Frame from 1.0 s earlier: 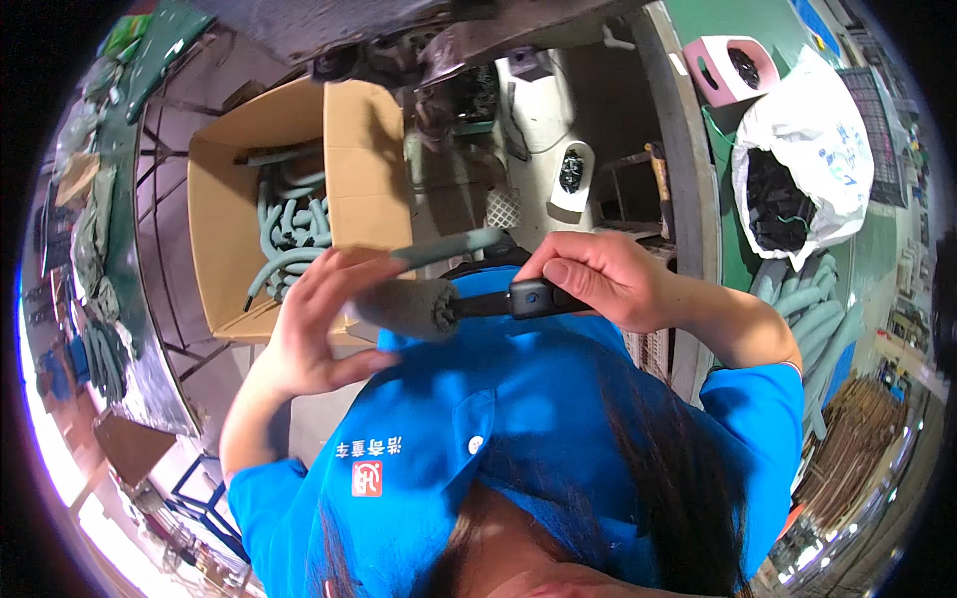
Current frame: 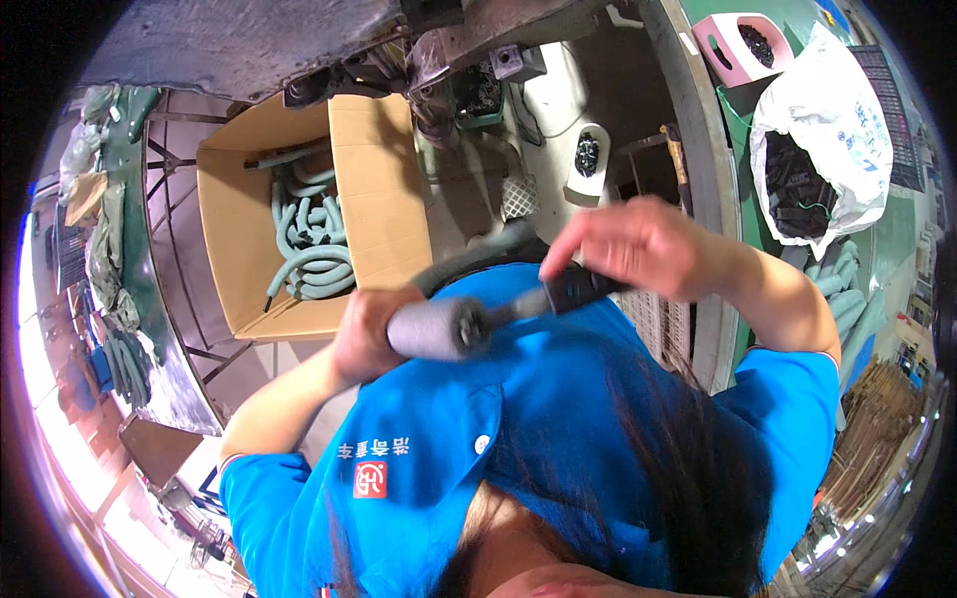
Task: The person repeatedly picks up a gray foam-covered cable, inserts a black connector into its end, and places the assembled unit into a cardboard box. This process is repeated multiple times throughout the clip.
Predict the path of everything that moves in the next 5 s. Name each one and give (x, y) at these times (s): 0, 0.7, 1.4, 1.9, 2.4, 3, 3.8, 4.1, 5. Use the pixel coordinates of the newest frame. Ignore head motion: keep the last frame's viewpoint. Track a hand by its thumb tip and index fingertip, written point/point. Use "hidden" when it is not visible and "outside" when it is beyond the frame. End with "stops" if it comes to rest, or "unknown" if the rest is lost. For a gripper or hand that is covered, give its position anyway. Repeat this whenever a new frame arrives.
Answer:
gray foam-covered curved cable: (419, 327) (449, 349) (468, 345) (474, 337) (418, 299) (440, 323) (606, 319) (649, 309) (711, 283)
black plastic connector: (583, 287) (598, 324) (619, 289) (601, 290) (573, 310) (590, 394) (698, 362) (730, 272) (747, 276)
left hand: (431, 345)/(420, 316) (459, 369)/(446, 344) (469, 364)/(457, 343) (467, 354)/(460, 330) (433, 356)/(458, 283) (499, 420)/(480, 400) (657, 392)/(627, 384) (708, 288)/(676, 306) (747, 278)/(735, 291)
right hand: (587, 263)/(560, 276) (599, 339)/(552, 326) (600, 172)/(544, 304) (568, 255)/(542, 269) (557, 337)/(554, 337) (571, 421)/(564, 404) (702, 334)/(697, 343) (742, 278)/(730, 275) (737, 269)/(731, 267)

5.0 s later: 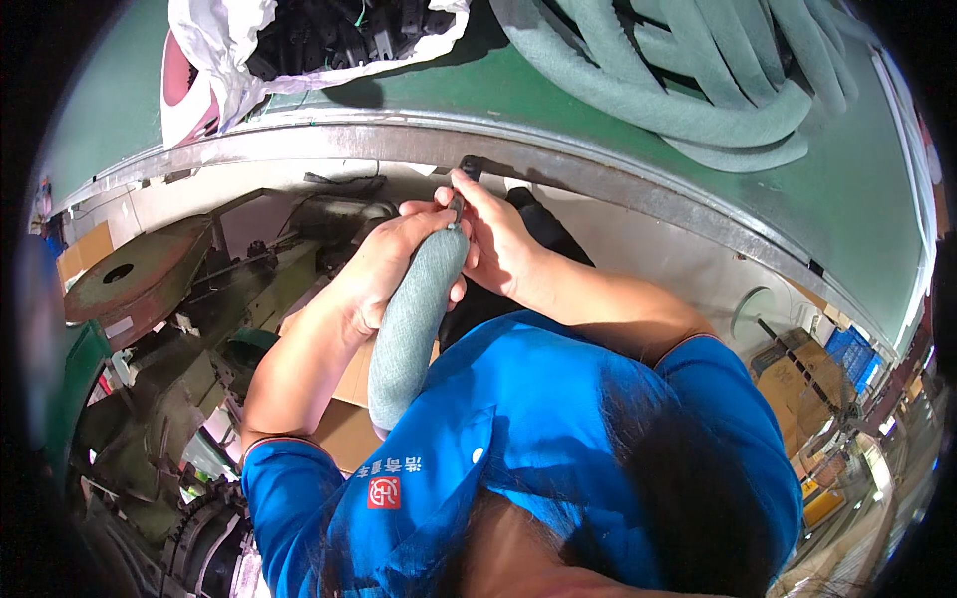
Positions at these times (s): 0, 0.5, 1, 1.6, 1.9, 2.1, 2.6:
gray foam-covered curved cable: (411, 321) (368, 359) (398, 309) (404, 275) (412, 265) (408, 264) (363, 347)
black plastic connector: (468, 172) (470, 151) (477, 144) (485, 150) (485, 151) (483, 152) (413, 214)
left hand: (447, 211)/(465, 235) (427, 243)/(428, 230) (457, 164)/(487, 192) (462, 156)/(491, 181) (461, 154)/(492, 179) (456, 151)/(488, 175) (396, 309)/(437, 372)
right hand: (463, 173)/(442, 205) (400, 334)/(378, 302) (407, 260)/(396, 244) (427, 231)/(426, 217) (431, 235)/(432, 224) (422, 237)/(430, 224) (422, 163)/(426, 167)

